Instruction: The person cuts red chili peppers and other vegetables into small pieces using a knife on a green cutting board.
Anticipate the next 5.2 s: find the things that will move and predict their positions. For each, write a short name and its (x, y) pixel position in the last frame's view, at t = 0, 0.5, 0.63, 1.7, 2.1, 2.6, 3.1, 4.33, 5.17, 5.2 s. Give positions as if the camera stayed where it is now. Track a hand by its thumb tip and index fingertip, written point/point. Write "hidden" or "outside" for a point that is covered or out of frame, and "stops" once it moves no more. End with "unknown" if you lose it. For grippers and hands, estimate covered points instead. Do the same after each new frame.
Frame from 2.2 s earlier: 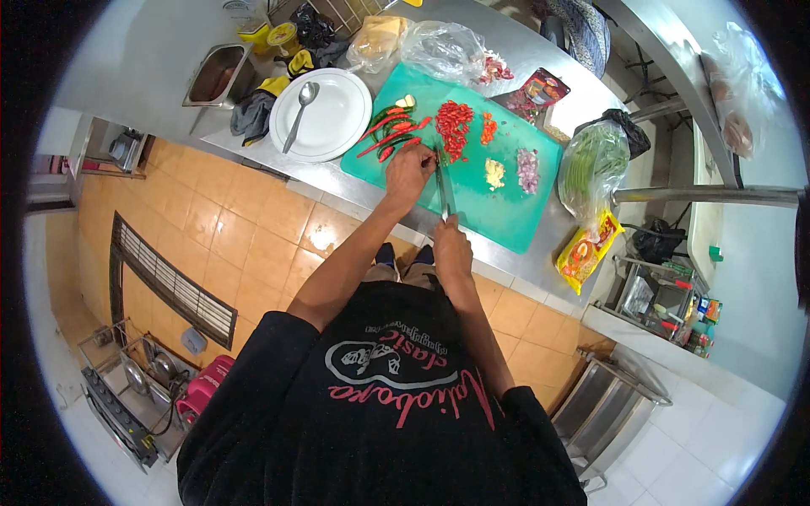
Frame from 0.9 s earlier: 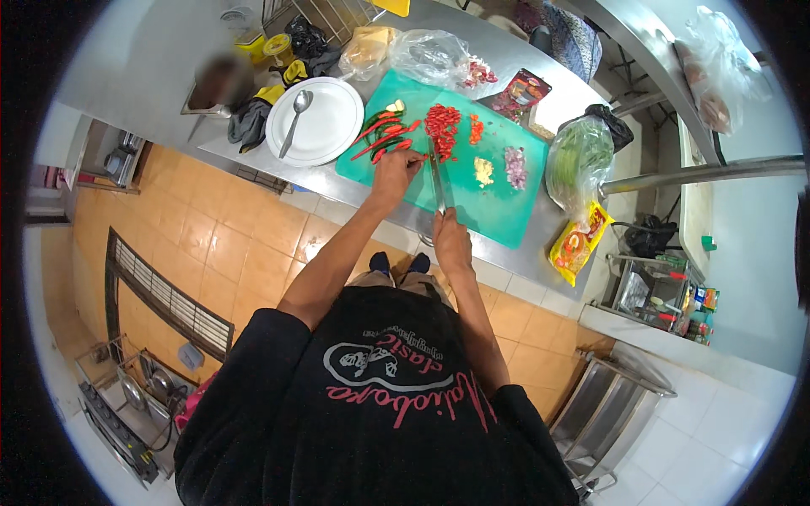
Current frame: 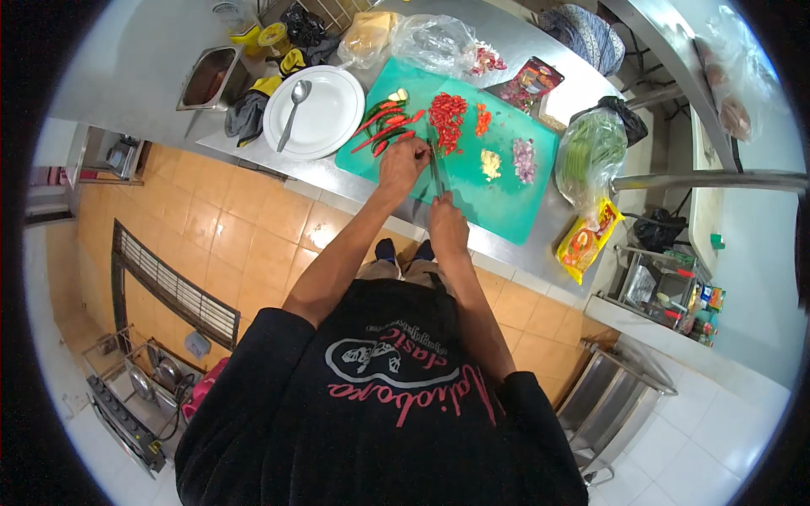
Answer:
steel kitchen knife: (438, 173) (438, 174) (441, 188) (440, 187) (439, 190) (440, 185) (459, 183) (466, 179) (450, 176) (452, 176)
left hand: (426, 155)/(425, 147) (425, 153)/(424, 146) (425, 153)/(424, 146) (423, 153)/(422, 141) (423, 153)/(420, 141) (424, 152)/(418, 142) (430, 150)/(427, 139) (416, 146)/(415, 141) (388, 140)/(385, 136) (389, 139)/(386, 134)
right hand: (435, 199)/(443, 202) (436, 200)/(444, 204) (438, 210)/(447, 214) (441, 212)/(450, 216) (438, 216)/(447, 220) (440, 211)/(448, 212) (459, 204)/(465, 206) (469, 205)/(474, 210) (458, 201)/(466, 200) (459, 200)/(467, 200)

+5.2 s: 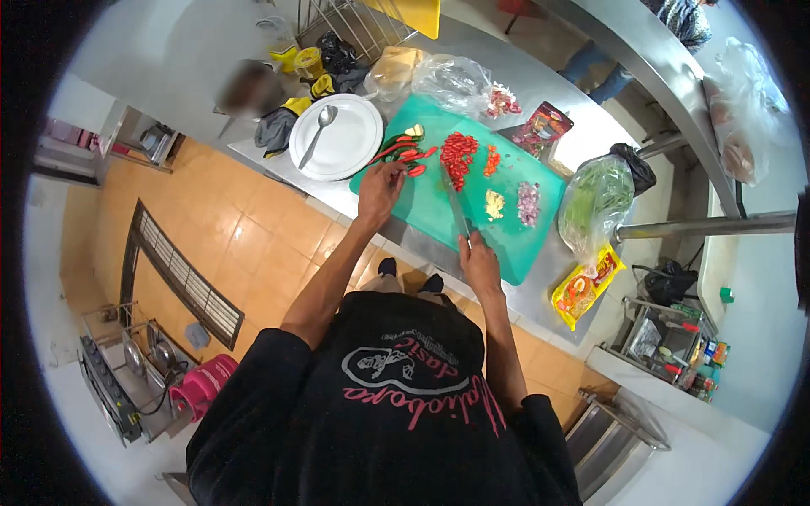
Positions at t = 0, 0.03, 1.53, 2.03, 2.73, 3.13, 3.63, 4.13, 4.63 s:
steel kitchen knife: (458, 213) (460, 212) (452, 216) (451, 215) (459, 196) (465, 216) (479, 204) (478, 206) (480, 220)
left hand: (403, 171)/(401, 167) (404, 170)/(402, 165) (408, 160)/(407, 156) (406, 160)/(405, 156) (404, 156)/(407, 150) (423, 185)/(423, 178) (421, 181)/(422, 173) (421, 184)/(424, 175) (421, 194)/(425, 187)
right hand: (462, 236)/(471, 237) (463, 236)/(472, 237) (449, 238)/(458, 242) (457, 241)/(465, 241) (463, 225)/(470, 224) (472, 237)/(480, 233) (478, 228)/(484, 230) (476, 231)/(484, 236) (495, 248)/(504, 244)

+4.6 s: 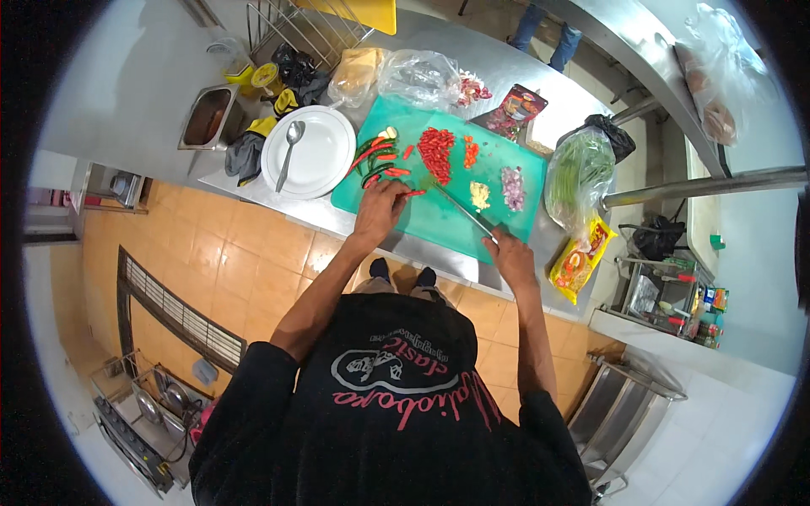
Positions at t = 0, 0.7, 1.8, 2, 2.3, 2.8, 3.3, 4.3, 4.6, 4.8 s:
steel kitchen knife: (466, 211) (457, 206) (473, 196) (464, 202) (461, 184) (455, 206) (447, 209) (447, 214) stops
slender red chili pepper: (411, 195) (425, 187) (413, 187) (405, 187) (407, 190) (419, 186) stops
left hand: (403, 196)/(406, 189) (420, 195)/(418, 186) (407, 195)/(405, 184) (400, 197)/(398, 184) (402, 197)/(399, 186) (417, 193)/(418, 182) (422, 188)/(424, 178) (426, 182)/(422, 177) stops
right hand: (486, 237)/(493, 231) (469, 233)/(476, 231) (478, 222)/(486, 216) (481, 224)/(487, 217) (479, 209)/(483, 202) (466, 233)/(472, 225) (453, 244)/(459, 232) (450, 243)/(461, 247) stops

